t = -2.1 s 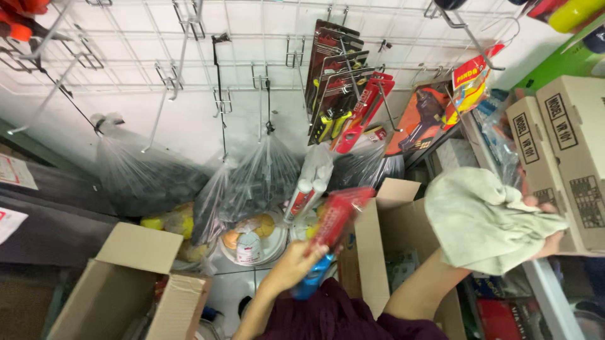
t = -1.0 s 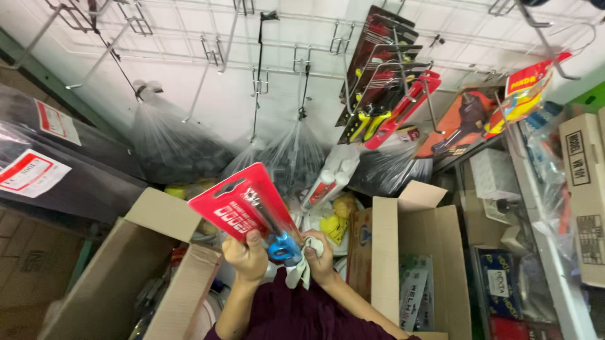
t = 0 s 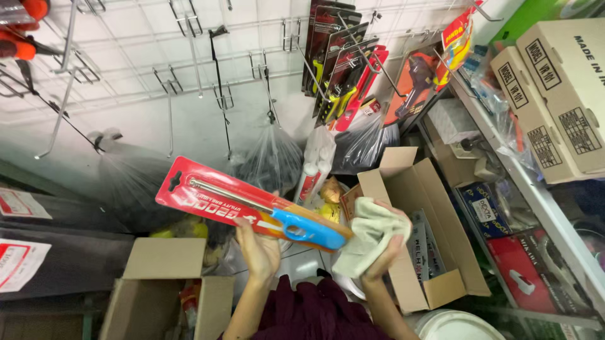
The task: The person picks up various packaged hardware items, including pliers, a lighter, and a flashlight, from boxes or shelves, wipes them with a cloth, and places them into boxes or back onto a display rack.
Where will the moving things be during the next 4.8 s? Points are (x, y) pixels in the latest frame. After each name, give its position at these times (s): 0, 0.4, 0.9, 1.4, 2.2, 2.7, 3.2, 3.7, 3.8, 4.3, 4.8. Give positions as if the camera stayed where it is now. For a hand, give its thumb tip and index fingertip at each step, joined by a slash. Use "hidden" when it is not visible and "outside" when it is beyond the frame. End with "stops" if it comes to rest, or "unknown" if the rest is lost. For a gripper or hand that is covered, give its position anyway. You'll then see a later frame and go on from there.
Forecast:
blue utility lighter in red pack: (255, 208) (310, 206) (312, 217) (323, 192) (329, 224) (343, 243) (408, 227) (378, 181) (388, 176) (366, 188) (335, 215)
pale green wiping cloth: (371, 238) (344, 216) (376, 224) (375, 258) (357, 185) (376, 203) (432, 186) (465, 179) (449, 181) (383, 192) (377, 166)
left hand: (236, 221)/(250, 197) (313, 221)/(321, 206) (286, 218)/(300, 205) (319, 194)/(303, 183) (317, 266)/(314, 232) (306, 282)/(323, 248) (358, 267)/(376, 229) (369, 226)/(353, 191) (373, 223)/(352, 188) (364, 229)/(343, 211) (325, 255)/(306, 250)
right hand: (396, 233)/(382, 211) (328, 225)/(342, 197) (387, 195)/(376, 195) (355, 248)/(344, 217) (351, 199)/(379, 161) (411, 198)/(385, 213) (499, 180)/(464, 200) (517, 151)/(493, 142) (493, 163)/(460, 145) (395, 164)/(385, 160) (396, 129)/(383, 140)

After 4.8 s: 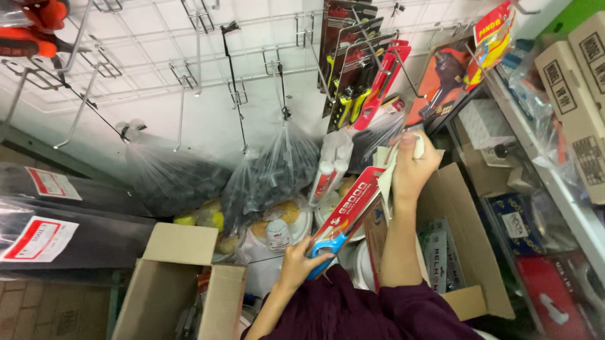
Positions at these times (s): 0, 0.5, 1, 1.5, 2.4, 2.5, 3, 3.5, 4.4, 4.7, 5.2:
blue utility lighter in red pack: (345, 215) (311, 242) (347, 231) (406, 185) (426, 131) (424, 131) (398, 106) (387, 113) (388, 95) stops
pale green wiping cloth: (389, 170) (354, 205) (423, 198) (381, 215) (406, 193) (404, 192) (390, 157) (401, 163) hidden hidden hidden
yellow-handled pliers in black pack: hidden hidden hidden hidden hidden hidden hidden hidden (401, 202) (398, 200) (410, 221)
left hand: (331, 255)/(312, 247) (301, 264)/(283, 252) (321, 260)/(303, 247) (369, 228)/(361, 214) (397, 186)/(387, 179) (395, 184)/(385, 178) (380, 159)/(368, 144) (374, 150)/(363, 142) (395, 229)/(395, 224) (388, 235)/(388, 232) (397, 227)/(397, 222)
right hand: (413, 132)/(399, 143) (341, 179)/(356, 187) (503, 188)/(472, 190) (418, 194)/(406, 179) (422, 166)/(406, 163) (420, 163)/(405, 162) (401, 129)/(392, 133) (418, 143)/(408, 144) (407, 209)/(415, 207) (398, 203)/(402, 210) (412, 224)/(417, 229)

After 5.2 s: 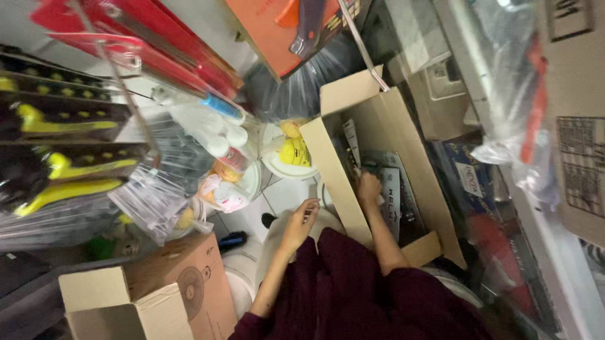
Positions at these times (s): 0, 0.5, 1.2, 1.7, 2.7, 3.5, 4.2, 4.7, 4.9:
pale green wiping cloth: hidden (399, 264) outside outside outside outside outside outside outside
yellow-handled pliers in black pack: (352, 165) (346, 188) (163, 284) (65, 320) outside (89, 330) outside (44, 332) (37, 324)
left hand: (317, 209)/(318, 199) (310, 225)/(311, 188) (148, 315)/(183, 268) outside outside/(65, 316) outside/(126, 303) outside/(76, 323) outside outside/(72, 335)
right hand: (354, 170)/(362, 173) (406, 228)/(406, 220) outside/(13, 328) outside outside outside outside/(182, 310) outside outside

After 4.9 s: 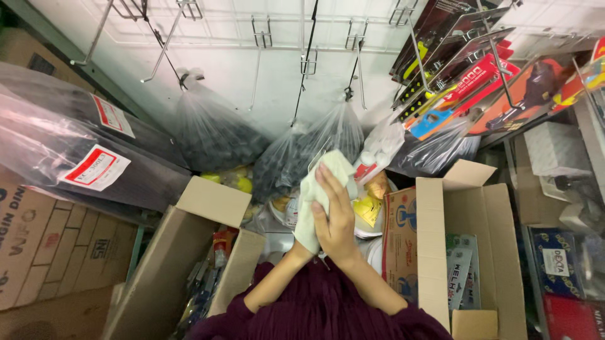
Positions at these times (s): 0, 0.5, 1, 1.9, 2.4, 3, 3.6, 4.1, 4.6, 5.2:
pale green wiping cloth: (320, 196) (335, 239) (428, 225) (498, 185) (405, 223) (379, 199) (465, 196) (412, 238) (441, 258) (427, 234)
yellow-handled pliers in black pack: (320, 162) (296, 179) (365, 197) (416, 233) (400, 195) (333, 248) (366, 227) (377, 193) (403, 209) (414, 216)
left hand: (322, 211)/(320, 186) (274, 190)/(312, 166) (336, 184)/(384, 185) (420, 241)/(418, 229) (380, 213)/(371, 183) (339, 229)/(354, 223) (356, 229)/(384, 223) (368, 216)/(391, 195) (381, 206)/(411, 184) (420, 237)/(408, 198)
right hand: (315, 201)/(318, 174) (332, 251)/(325, 241) (457, 221)/(447, 209) (520, 149)/(497, 148) (421, 217)/(416, 195) (351, 204)/(364, 176) (533, 186)/(508, 171) (403, 247)/(405, 207) (422, 257)/(431, 253) (449, 208)/(429, 206)

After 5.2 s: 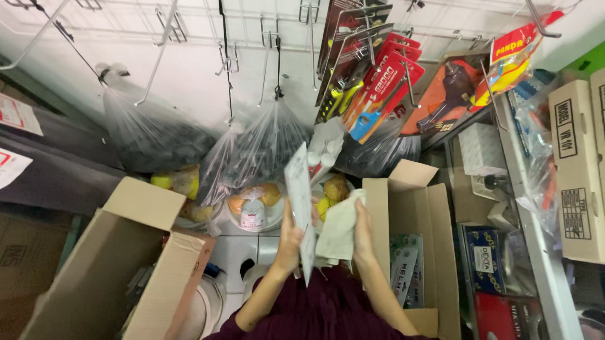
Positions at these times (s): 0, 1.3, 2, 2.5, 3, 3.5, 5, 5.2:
pale green wiping cloth: (340, 229) (381, 145) (369, 116) (358, 169) (385, 273) (380, 257) (447, 274) (449, 275)
yellow-handled pliers in black pack: (302, 210) (363, 121) (351, 98) (382, 98) stops
left hand: (297, 230)/(303, 193) (341, 153)/(335, 111) (337, 127)/(330, 93) (327, 169)/(318, 138) (373, 236)/(385, 224) (392, 247)/(401, 240) (397, 233)/(402, 231) (401, 225)/(406, 239)
right hand: (358, 202)/(344, 201) (384, 118)/(383, 119) (370, 94)/(371, 97) (357, 154)/(356, 154) (397, 256)/(398, 255) (378, 238)/(382, 237) (450, 262)/(457, 257) (449, 266)/(457, 257)

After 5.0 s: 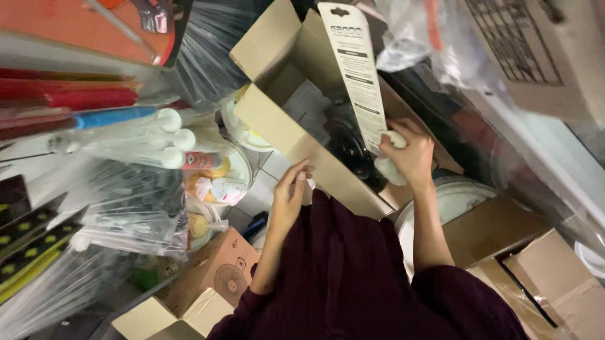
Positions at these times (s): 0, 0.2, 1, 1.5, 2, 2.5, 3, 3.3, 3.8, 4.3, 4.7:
pale green wiping cloth: (390, 157) (388, 172) (227, 315) outside outside (315, 315) (341, 202) (295, 245) (193, 310) outside outside
pink-red utility lighter in red pack: (357, 80) (335, 110) (161, 315) (190, 331) outside outside (224, 262) (161, 295) outside outside outside
left hand: (303, 176)/(307, 162) (289, 187)/(316, 174) outside/(157, 310) outside outside outside outside/(116, 324) outside/(92, 328) outside outside outside
right hand: (384, 138)/(388, 120) (380, 159)/(382, 141) (230, 318)/(220, 279) outside outside (306, 280)/(302, 297) (307, 156)/(318, 172) (270, 218)/(261, 223) (156, 294)/(146, 297) outside outside

